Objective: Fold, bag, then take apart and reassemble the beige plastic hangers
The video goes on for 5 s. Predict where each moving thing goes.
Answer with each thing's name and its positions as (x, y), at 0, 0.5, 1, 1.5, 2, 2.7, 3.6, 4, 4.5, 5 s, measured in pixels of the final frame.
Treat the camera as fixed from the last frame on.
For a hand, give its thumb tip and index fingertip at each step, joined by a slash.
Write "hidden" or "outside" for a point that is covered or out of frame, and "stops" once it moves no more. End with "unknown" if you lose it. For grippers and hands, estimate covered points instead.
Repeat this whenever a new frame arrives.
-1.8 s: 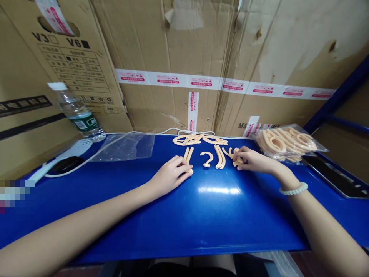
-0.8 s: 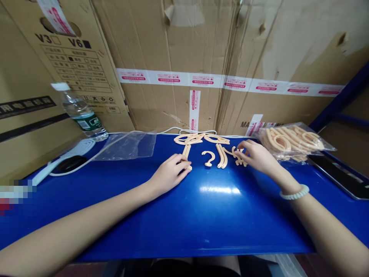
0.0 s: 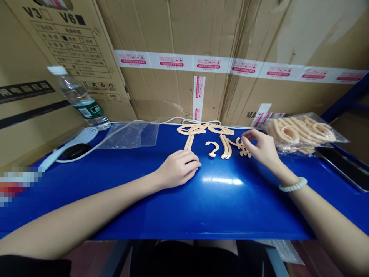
beige folding plastic hanger: (198, 127) (198, 127) (198, 127) (200, 128) (199, 123) (222, 157) (206, 160) (203, 163) (201, 179) (197, 187)
small beige hanger clip: hidden hidden hidden hidden hidden hidden hidden (236, 131) (238, 152) (238, 169)
left hand: (197, 166)/(201, 167) (199, 170)/(201, 171) (192, 156)/(197, 152) (197, 134)/(197, 128) (202, 125)/(198, 124) (210, 171)/(217, 166) (199, 148)/(199, 153) (194, 144)/(193, 153) (216, 171)/(212, 171) (212, 172)/(211, 182)
right hand: (244, 138)/(243, 139) (244, 138)/(243, 139) (241, 141)/(238, 141) (244, 139)/(241, 140) (246, 140)/(243, 140) (230, 149)/(218, 153) (224, 155)/(226, 157) (231, 146)/(233, 149) (219, 167)/(225, 166) (223, 170)/(214, 175)

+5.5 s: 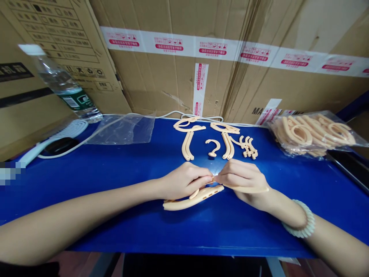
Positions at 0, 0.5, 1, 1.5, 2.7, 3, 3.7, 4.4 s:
beige folding plastic hanger: (193, 197) (192, 185) (189, 178) (189, 177) (196, 172) (198, 171) (200, 165) (192, 161)
small beige hanger clip: (245, 188) (271, 138) (253, 142) (246, 145) hidden hidden hidden hidden
curved beige hanger arm: hidden hidden hidden hidden hidden hidden (234, 156) (250, 155)
left hand: (211, 177)/(207, 190) (213, 166)/(212, 178) (208, 163)/(210, 164) (206, 161)/(208, 161) (203, 158)/(207, 152) (198, 140)/(211, 155) (203, 155)/(207, 173) (198, 150)/(195, 167)
right hand: (229, 180)/(215, 187) (247, 144)/(242, 147) (255, 145)/(250, 138) (245, 149)/(240, 144) (213, 193)/(198, 194) (209, 191)/(202, 194) (217, 170)/(218, 175) (226, 167)/(224, 174)

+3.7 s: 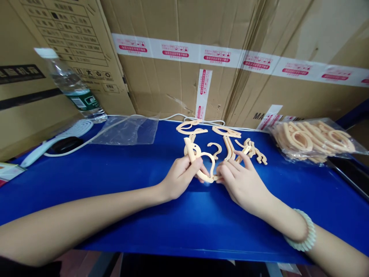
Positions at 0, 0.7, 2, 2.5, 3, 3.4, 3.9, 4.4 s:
beige folding plastic hanger: (202, 168) (195, 164) (197, 166) (197, 164) (205, 157) (207, 160) (203, 163) (203, 173)
curved beige hanger arm: (236, 160) (252, 159) (235, 151) (232, 146) stops
small beige hanger clip: hidden hidden hidden hidden hidden hidden (235, 176) (235, 189)
left hand: (206, 158)/(209, 176) (200, 153)/(197, 170) (203, 155)/(200, 173) (204, 158)/(200, 164) (204, 159)/(207, 162) (206, 162)/(212, 159) (201, 160)/(207, 156) (207, 171)/(202, 175)
right hand: (219, 173)/(220, 179) (228, 170)/(226, 178) (239, 159)/(230, 157) (233, 165)/(221, 158) (224, 178)/(211, 170) (222, 185)/(211, 162) (226, 162)/(223, 157) (219, 173)/(217, 182)

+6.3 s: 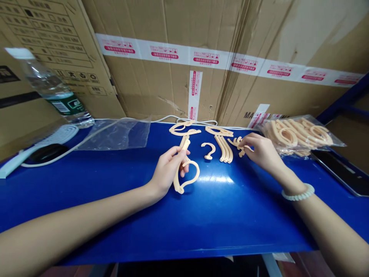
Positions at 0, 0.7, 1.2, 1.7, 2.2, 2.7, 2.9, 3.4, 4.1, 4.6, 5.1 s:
beige folding plastic hanger: (183, 169) (186, 167) (199, 163) (194, 163) (186, 162) (175, 154) (176, 139) (180, 152) (186, 148) (184, 146) (184, 149)
beige hanger hook: hidden (202, 158) (217, 156) (218, 158) (216, 162) (217, 175) (223, 160) (220, 160) (210, 150) stops
left hand: (189, 148)/(189, 154) (189, 148)/(185, 153) (191, 157)/(184, 138) (204, 179)/(208, 178) (199, 179)/(200, 184) (200, 175)/(199, 182) (195, 164)/(195, 168) (178, 158)/(185, 155) (193, 169)/(191, 163) (193, 164)/(190, 159) (193, 165)/(192, 159)
right hand: (246, 146)/(240, 148) (210, 185)/(200, 175) (212, 180)/(209, 176) (211, 182)/(207, 178) (206, 189)/(208, 184) (210, 183)/(210, 179) (217, 167)/(216, 164) (215, 166)/(214, 163) (212, 158)/(207, 155) (242, 155)/(234, 139) (250, 160)/(235, 144)

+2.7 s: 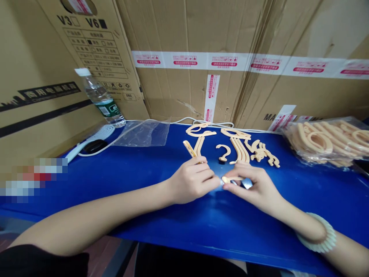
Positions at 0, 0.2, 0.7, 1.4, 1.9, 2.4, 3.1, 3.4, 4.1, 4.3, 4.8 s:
beige folding plastic hanger: (192, 154) (193, 141) (196, 153) (202, 150) (200, 147) (199, 150) stops
beige hanger hook: (232, 178) (239, 164) (235, 164) (225, 153) stops
left hand: (215, 176)/(213, 183) (209, 165)/(210, 169) (194, 158)/(200, 156) (207, 170)/(205, 165) (208, 165)/(204, 160) (208, 166)/(206, 161) (208, 166)/(206, 161) (208, 166)/(207, 160) (195, 138)/(199, 132) (198, 139)/(199, 132) (201, 134)/(197, 135)
right hand: (224, 185)/(225, 181) (232, 170)/(231, 167) (230, 169)/(229, 166) (227, 161)/(222, 157) (260, 161)/(251, 143) (269, 167)/(253, 148) (275, 163)/(262, 159) (271, 162)/(259, 154) (263, 147)/(259, 142) (264, 146)/(260, 143) (265, 146)/(261, 146)

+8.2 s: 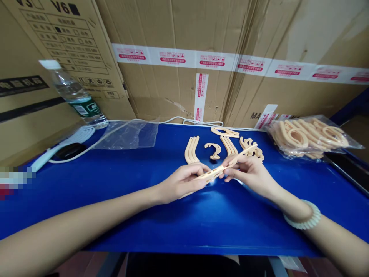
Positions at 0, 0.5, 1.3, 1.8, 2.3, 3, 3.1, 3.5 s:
beige folding plastic hanger: (205, 180) (195, 202) (194, 200) (186, 181) (188, 180) (193, 179) (194, 178) (197, 175)
small beige hanger clip: (241, 155) (239, 171) (247, 205) (262, 130) (261, 143) hidden hidden hidden
left hand: (210, 181)/(204, 186) (210, 182)/(212, 184) (212, 180)/(206, 195) (203, 159)/(207, 168) (202, 156)/(206, 163) (203, 154)/(207, 158) (199, 149)/(206, 154) (200, 154)/(206, 160)
right hand: (223, 172)/(223, 170) (219, 177)/(215, 179) (222, 184)/(221, 191) (255, 142)/(249, 134) (260, 149)/(258, 143) (208, 200)/(198, 201) (208, 198)/(200, 199) (207, 192)/(206, 195)

